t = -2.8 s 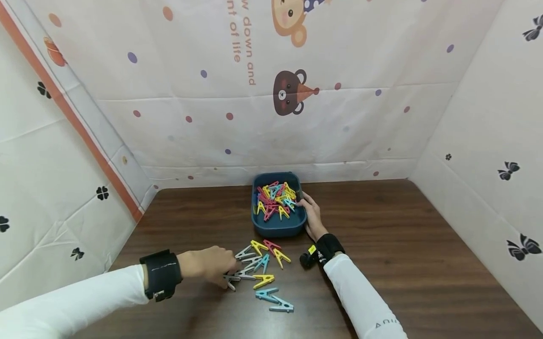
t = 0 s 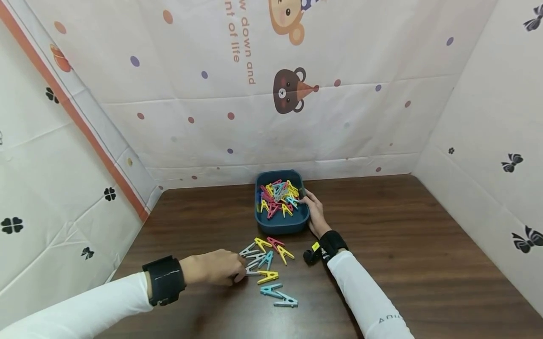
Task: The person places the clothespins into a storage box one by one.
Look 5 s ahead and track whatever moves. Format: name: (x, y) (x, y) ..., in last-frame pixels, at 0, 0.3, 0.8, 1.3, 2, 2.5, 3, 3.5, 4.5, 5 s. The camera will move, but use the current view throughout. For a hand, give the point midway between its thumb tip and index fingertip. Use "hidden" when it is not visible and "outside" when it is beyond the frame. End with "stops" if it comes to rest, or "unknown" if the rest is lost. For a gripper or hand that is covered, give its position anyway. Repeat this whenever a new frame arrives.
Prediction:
blue clothespin: (271, 291) (271, 291) (271, 291) (271, 291) (271, 291) (271, 291) (271, 291) (278, 291) (282, 200) (283, 166)
left hand: (234, 287) (243, 282) (250, 277) (250, 268) (280, 154) (284, 183) (270, 182) (273, 302) (281, 211) (283, 168)

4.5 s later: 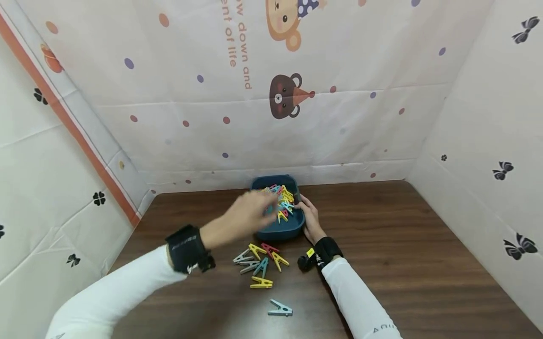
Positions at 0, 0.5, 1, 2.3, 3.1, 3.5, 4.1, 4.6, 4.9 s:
blue clothespin: (277, 206) (278, 171) (274, 193) hidden hidden hidden hidden hidden hidden
left hand: (276, 217) (279, 173) (267, 194) unknown

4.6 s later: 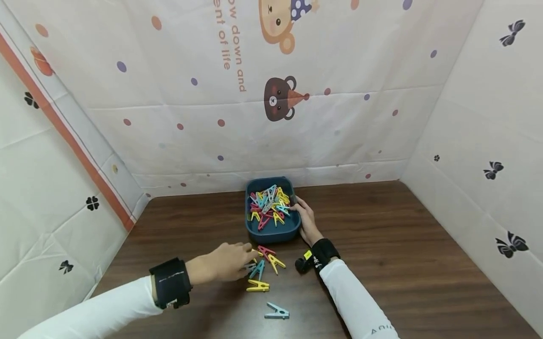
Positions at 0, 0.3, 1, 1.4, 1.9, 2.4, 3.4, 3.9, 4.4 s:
gray clothespin: (250, 266) (250, 268) (260, 208) (265, 172) (266, 198) hidden hidden hidden hidden
yellow clothespin: (258, 285) (258, 285) (258, 285) (258, 285) (258, 285) (258, 285) (257, 289) (267, 228) hidden

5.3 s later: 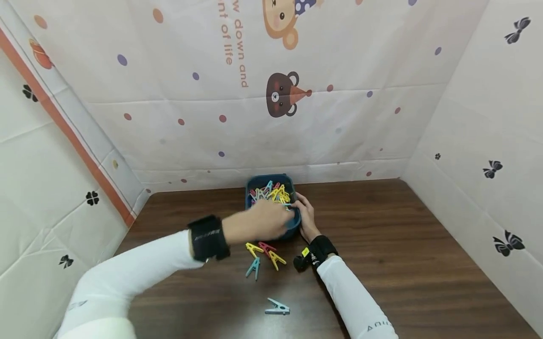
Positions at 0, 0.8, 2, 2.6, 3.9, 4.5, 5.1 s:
pale blue clothespin: (278, 307) (295, 244) (276, 186) hidden hidden hidden hidden
left hand: (289, 228) (291, 246) (276, 188) (278, 275) (265, 291) (254, 282) (265, 266)

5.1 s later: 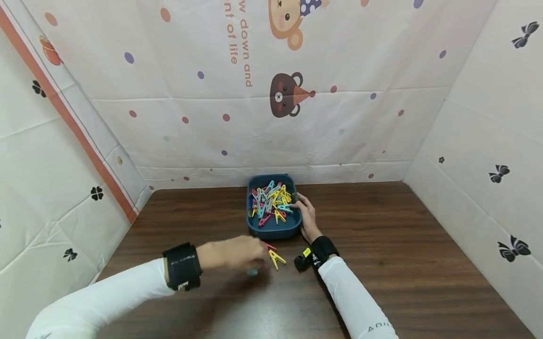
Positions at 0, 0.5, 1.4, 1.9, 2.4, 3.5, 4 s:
blue clothespin: (252, 270) (261, 169) hidden hidden hidden hidden hidden
yellow clothespin: (251, 247) (251, 247) (251, 247) (251, 247) (244, 257) hidden (271, 184)
left hand: (265, 266) (266, 166) (261, 191) (247, 245) (249, 258) (258, 163) (273, 181)

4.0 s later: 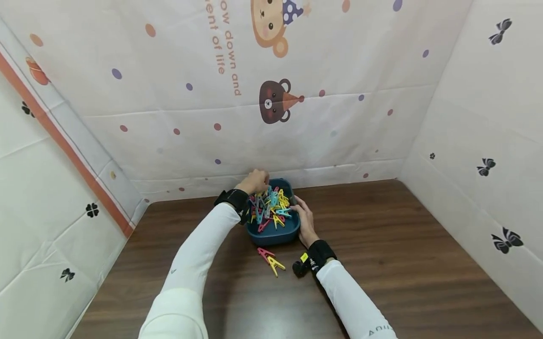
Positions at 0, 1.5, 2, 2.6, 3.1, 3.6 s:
yellow clothespin: (275, 265) (270, 279) (269, 276) (262, 169) (260, 181) (257, 194)
left hand: (268, 188) (271, 285) (271, 278) (266, 170) (262, 188) (277, 178)

